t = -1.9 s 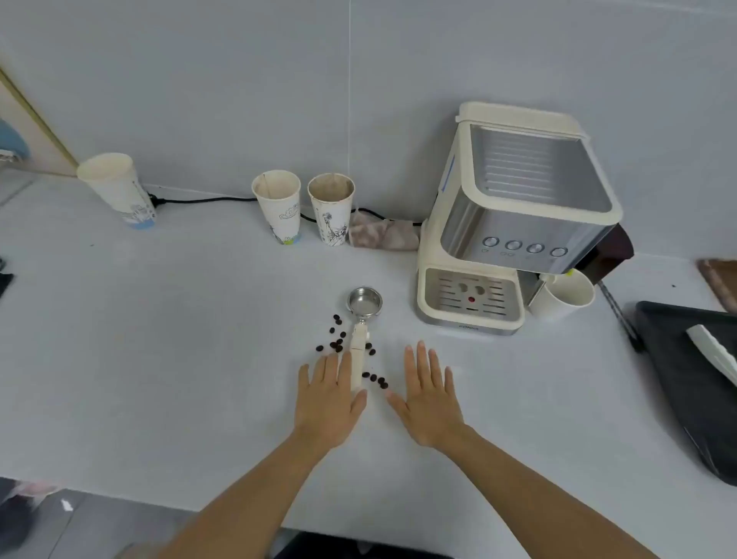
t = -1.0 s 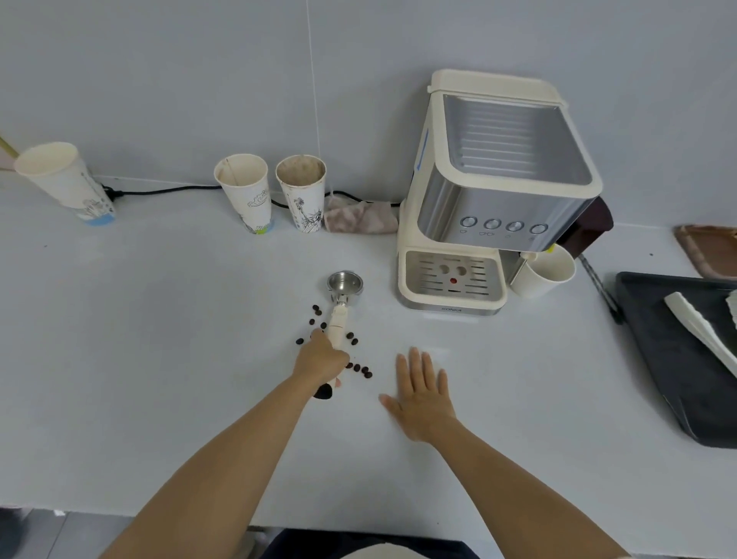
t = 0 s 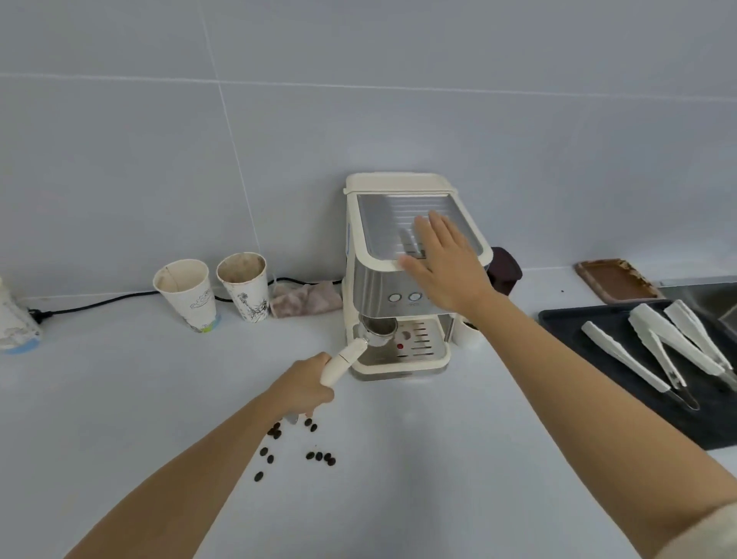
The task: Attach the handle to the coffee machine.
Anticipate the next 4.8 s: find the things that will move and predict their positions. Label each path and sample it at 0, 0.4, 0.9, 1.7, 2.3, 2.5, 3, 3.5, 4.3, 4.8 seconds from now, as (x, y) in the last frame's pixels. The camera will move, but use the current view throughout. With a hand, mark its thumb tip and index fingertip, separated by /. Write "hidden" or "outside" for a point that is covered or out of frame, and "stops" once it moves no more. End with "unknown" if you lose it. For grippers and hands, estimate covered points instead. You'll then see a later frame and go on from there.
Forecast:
cream-handled portafilter: (346, 358) (364, 338) (350, 324) (352, 322) (366, 332) (380, 336) (400, 341) (411, 340) (411, 344) (411, 349)
left hand: (326, 394)/(331, 373) (343, 369)/(352, 354) (336, 343)/(351, 329) (339, 342)/(354, 327) (357, 355)/(369, 330) (378, 367)/(382, 338) (413, 375)/(407, 352) (424, 373)/(417, 350) (419, 363)/(396, 336) (295, 348)/(263, 310)
right hand: (402, 253)/(418, 214) (393, 262)/(401, 224) (393, 268)/(400, 223) (391, 268)/(400, 222) (391, 269)/(399, 223) (391, 269)/(400, 223) (390, 270)/(400, 224) (390, 267)/(400, 224) (389, 265)/(408, 217) (312, 296)/(328, 238)

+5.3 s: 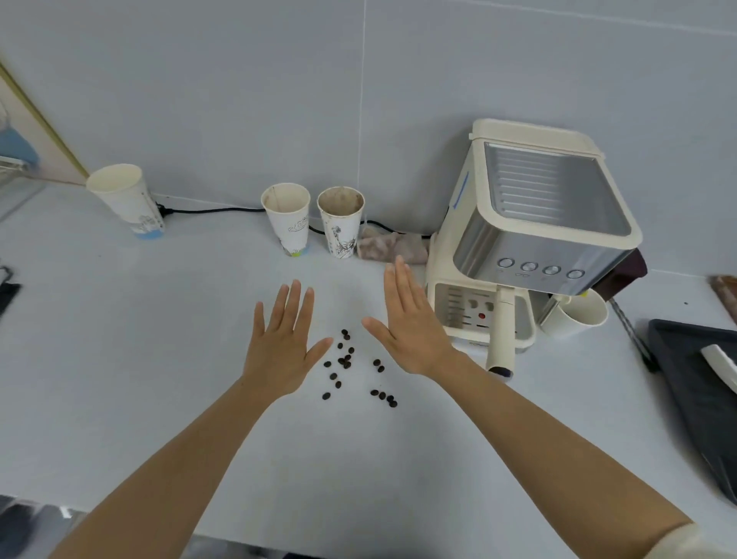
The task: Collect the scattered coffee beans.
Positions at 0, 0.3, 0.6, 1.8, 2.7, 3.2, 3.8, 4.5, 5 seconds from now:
dark coffee beans: (355, 369) (355, 369) (355, 369) (354, 359) (349, 386) (343, 380) (357, 383) (377, 388) (370, 392)
left hand: (328, 327)/(305, 295) (332, 391)/(311, 340) (327, 394)/(302, 380) (356, 361)/(351, 337) (330, 379)/(318, 360) (273, 394)/(311, 403) (282, 395)/(318, 406) (314, 395)/(345, 398) (341, 405)/(355, 397)
right hand: (367, 317)/(391, 261) (380, 372)/(397, 328) (390, 397)/(405, 359) (351, 356)/(368, 332) (343, 402)/(365, 353) (331, 389)/(331, 373) (344, 375)/(352, 398) (318, 365)/(332, 392) (305, 397)/(316, 423)

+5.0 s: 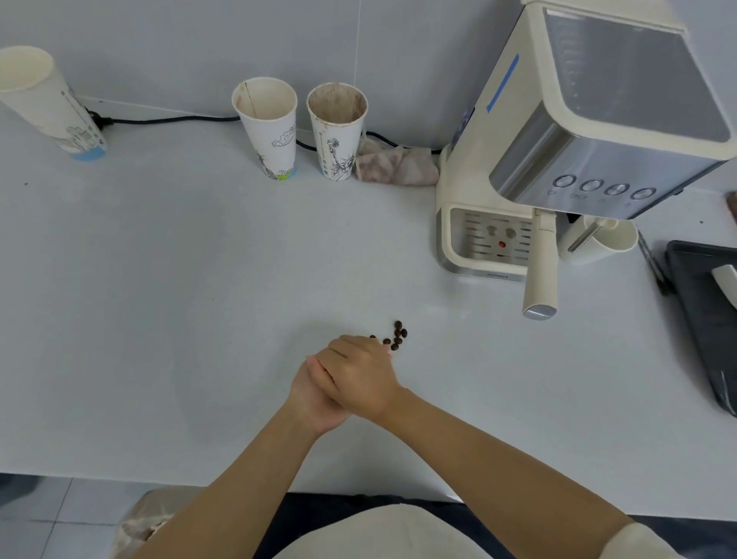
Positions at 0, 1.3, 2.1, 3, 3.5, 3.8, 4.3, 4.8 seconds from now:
dark coffee beans: (395, 337) (319, 396) (331, 380) (352, 393) stops
left hand: (367, 354)/(378, 342) (323, 365)/(356, 371) (331, 352)/(364, 357) (360, 367)/(377, 363) (349, 370)/(381, 372) stops
right hand: (321, 345)/(335, 371) (380, 319)/(389, 339) (374, 303)/(386, 336) (349, 346)/(356, 364) (401, 352)/(403, 328) (385, 352)/(387, 346) (393, 355)/(392, 356) (405, 364)/(402, 366)

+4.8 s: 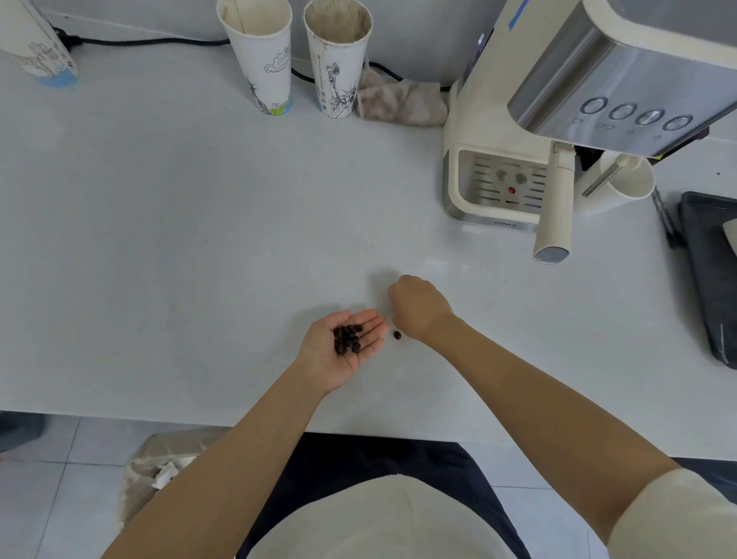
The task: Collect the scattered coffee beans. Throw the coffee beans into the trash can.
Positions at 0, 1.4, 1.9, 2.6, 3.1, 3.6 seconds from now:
dark coffee beans: (348, 339) (336, 352) (301, 400) outside (245, 507) (242, 479)
left hand: (352, 315)/(382, 315) (339, 324)/(353, 325) (279, 369)/(296, 362) (228, 537)/(228, 534) unknown
right hand: (406, 312)/(404, 312) (354, 346)/(348, 347) (307, 370)/(284, 385) (231, 540)/outside unknown

